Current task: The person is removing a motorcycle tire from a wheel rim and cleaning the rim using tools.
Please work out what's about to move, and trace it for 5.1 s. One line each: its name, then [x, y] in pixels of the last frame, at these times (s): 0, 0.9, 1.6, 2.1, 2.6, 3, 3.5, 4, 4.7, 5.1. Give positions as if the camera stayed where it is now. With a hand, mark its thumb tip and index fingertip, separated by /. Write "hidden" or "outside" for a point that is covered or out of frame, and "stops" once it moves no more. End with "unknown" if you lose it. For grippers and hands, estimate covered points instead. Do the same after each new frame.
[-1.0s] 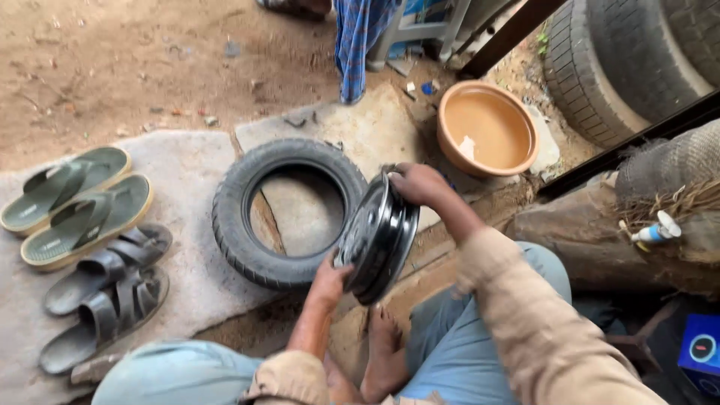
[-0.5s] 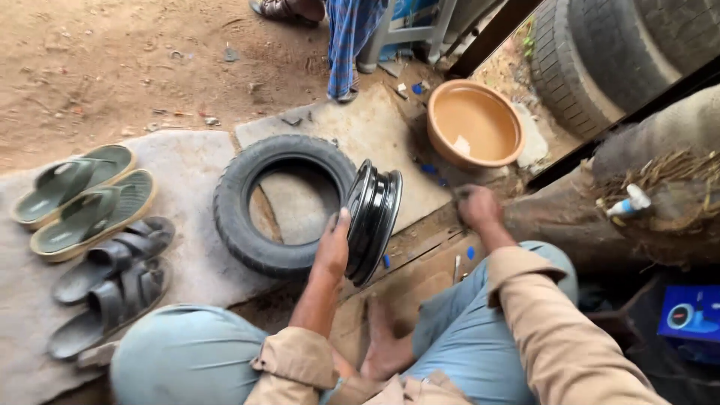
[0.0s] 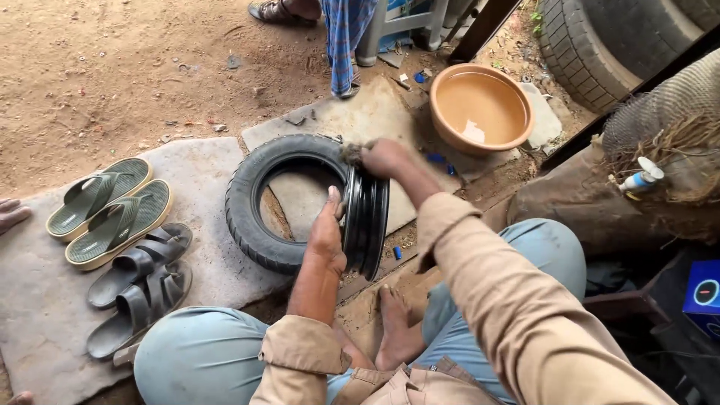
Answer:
black metal wheel rim: [364, 222] [354, 248] [326, 226] [304, 202] [349, 257] [335, 245] [330, 234] [304, 230] [263, 248] [155, 251]
dirty dark rag: [353, 153] [322, 190] [326, 253] [292, 210] [320, 191] [324, 218] [387, 294] [450, 182] [428, 214] [409, 227]
left hand: [329, 189]/[358, 198] [293, 167]/[324, 161] [246, 162]/[275, 175] [296, 232]/[315, 230] [293, 204]/[315, 201] [271, 174]/[326, 186] [335, 179]/[266, 168] [307, 201]/[255, 189] [254, 242]/[208, 233] [146, 262]/[88, 270]
right hand: [366, 148]/[366, 146] [328, 179]/[324, 167] [347, 272]/[334, 250] [314, 218]/[297, 201] [319, 188]/[328, 184] [335, 232]/[327, 208] [395, 290]/[386, 279] [482, 178]/[471, 161] [414, 197]/[419, 195] [368, 249]/[341, 224]

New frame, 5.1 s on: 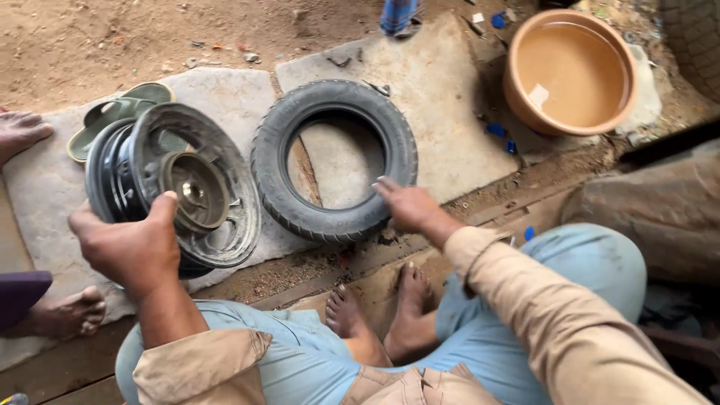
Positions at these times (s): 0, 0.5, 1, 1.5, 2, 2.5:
black metal wheel rim: [178, 189] [165, 188] [277, 148] [350, 167] [346, 150] [333, 159]
small black scooter tire: [334, 160] [359, 175] [467, 128] [472, 123] [459, 135] [499, 124]
dirty dark rag: [455, 202] [421, 222] [485, 171] [489, 161] [481, 173] [560, 136]
left hand: [168, 200]/[107, 201] [161, 192]/[95, 194] [292, 162]/[250, 139] [366, 209]/[372, 191] [341, 199]/[364, 173] [389, 128]/[385, 120]
right hand: [401, 214]/[377, 182] [399, 239]/[387, 199] [466, 144]/[473, 149] [478, 122]/[477, 134] [466, 136]/[469, 146] [558, 89]/[545, 99]

